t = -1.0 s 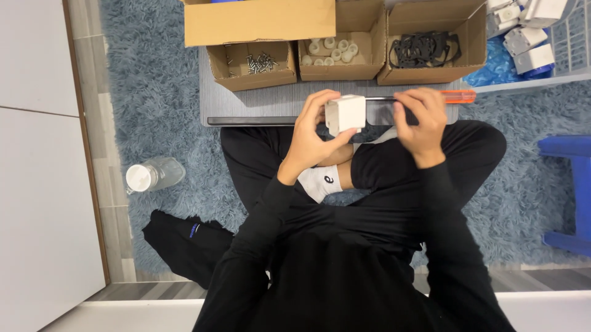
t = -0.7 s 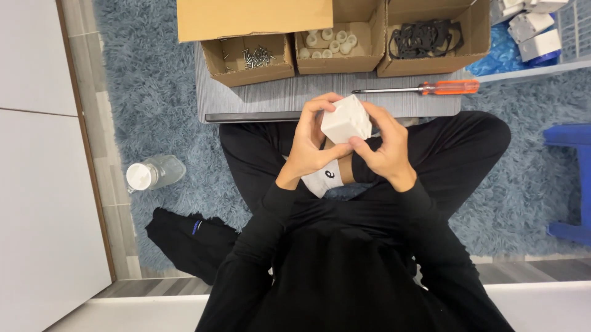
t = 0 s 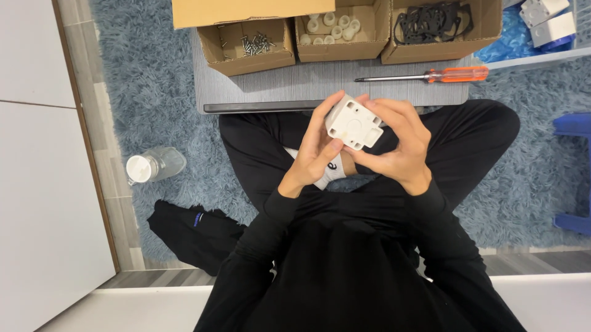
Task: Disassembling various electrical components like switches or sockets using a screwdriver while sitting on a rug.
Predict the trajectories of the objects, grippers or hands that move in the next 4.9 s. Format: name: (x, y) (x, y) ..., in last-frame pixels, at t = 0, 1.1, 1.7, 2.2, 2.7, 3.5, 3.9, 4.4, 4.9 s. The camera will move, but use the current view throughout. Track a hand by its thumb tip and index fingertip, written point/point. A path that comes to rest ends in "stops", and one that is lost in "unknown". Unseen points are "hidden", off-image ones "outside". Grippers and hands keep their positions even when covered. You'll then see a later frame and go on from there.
white plastic socket box: (354, 124) (350, 130) (357, 135) (356, 135) (356, 135) (366, 142) (366, 145) (366, 144) (369, 129)
left hand: (341, 140)/(342, 88) (356, 157)/(325, 102) (365, 159)/(342, 116) (367, 157)/(344, 116) (366, 157)/(343, 116) (376, 162)/(359, 124) (376, 166)/(360, 129) (379, 165)/(363, 129) (380, 149)/(374, 116)
right hand: (345, 140)/(367, 101) (364, 144)/(360, 94) (369, 150)/(361, 105) (369, 149)/(361, 105) (367, 148)/(358, 106) (370, 144)/(360, 120) (370, 145)/(358, 122) (372, 145)/(358, 121) (350, 150)/(377, 107)

